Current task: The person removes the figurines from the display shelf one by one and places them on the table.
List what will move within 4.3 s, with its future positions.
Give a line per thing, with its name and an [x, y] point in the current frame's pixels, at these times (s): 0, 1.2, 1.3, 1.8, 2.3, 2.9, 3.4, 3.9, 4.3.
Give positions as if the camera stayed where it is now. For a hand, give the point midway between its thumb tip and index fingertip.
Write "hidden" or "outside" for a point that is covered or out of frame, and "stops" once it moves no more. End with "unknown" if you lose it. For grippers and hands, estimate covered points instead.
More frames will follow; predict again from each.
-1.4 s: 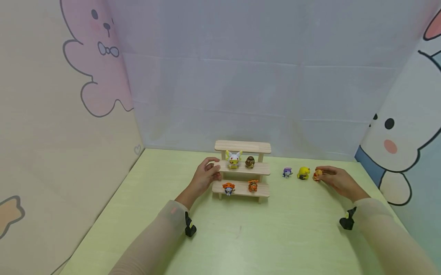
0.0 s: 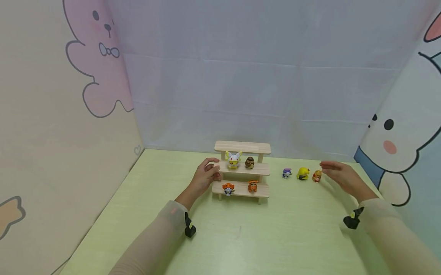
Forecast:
right hand: [320, 165] [292, 158] [289, 159] [277, 164] [266, 164] [255, 162] [251, 161] stops

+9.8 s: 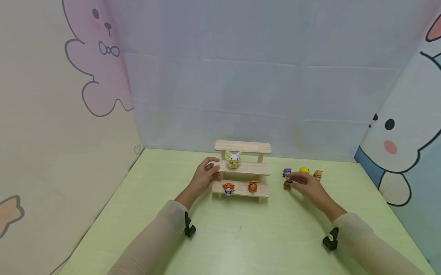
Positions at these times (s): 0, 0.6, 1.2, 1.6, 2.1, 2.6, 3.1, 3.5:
right hand: [287, 179] [288, 169] [274, 165] [264, 164] [249, 162] [241, 160] [237, 160] [234, 161]

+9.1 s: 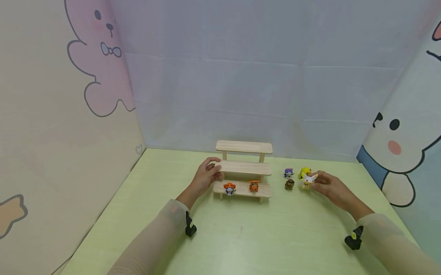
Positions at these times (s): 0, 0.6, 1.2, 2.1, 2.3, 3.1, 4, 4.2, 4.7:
right hand: [309, 181] [308, 182] [307, 182] [314, 176] [315, 174] [301, 168] [278, 181] [275, 183] [266, 186]

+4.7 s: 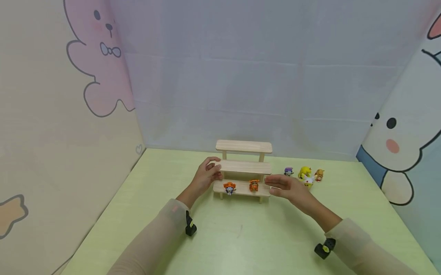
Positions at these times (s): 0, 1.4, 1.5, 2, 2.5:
right hand: [266, 185] [252, 183] stops

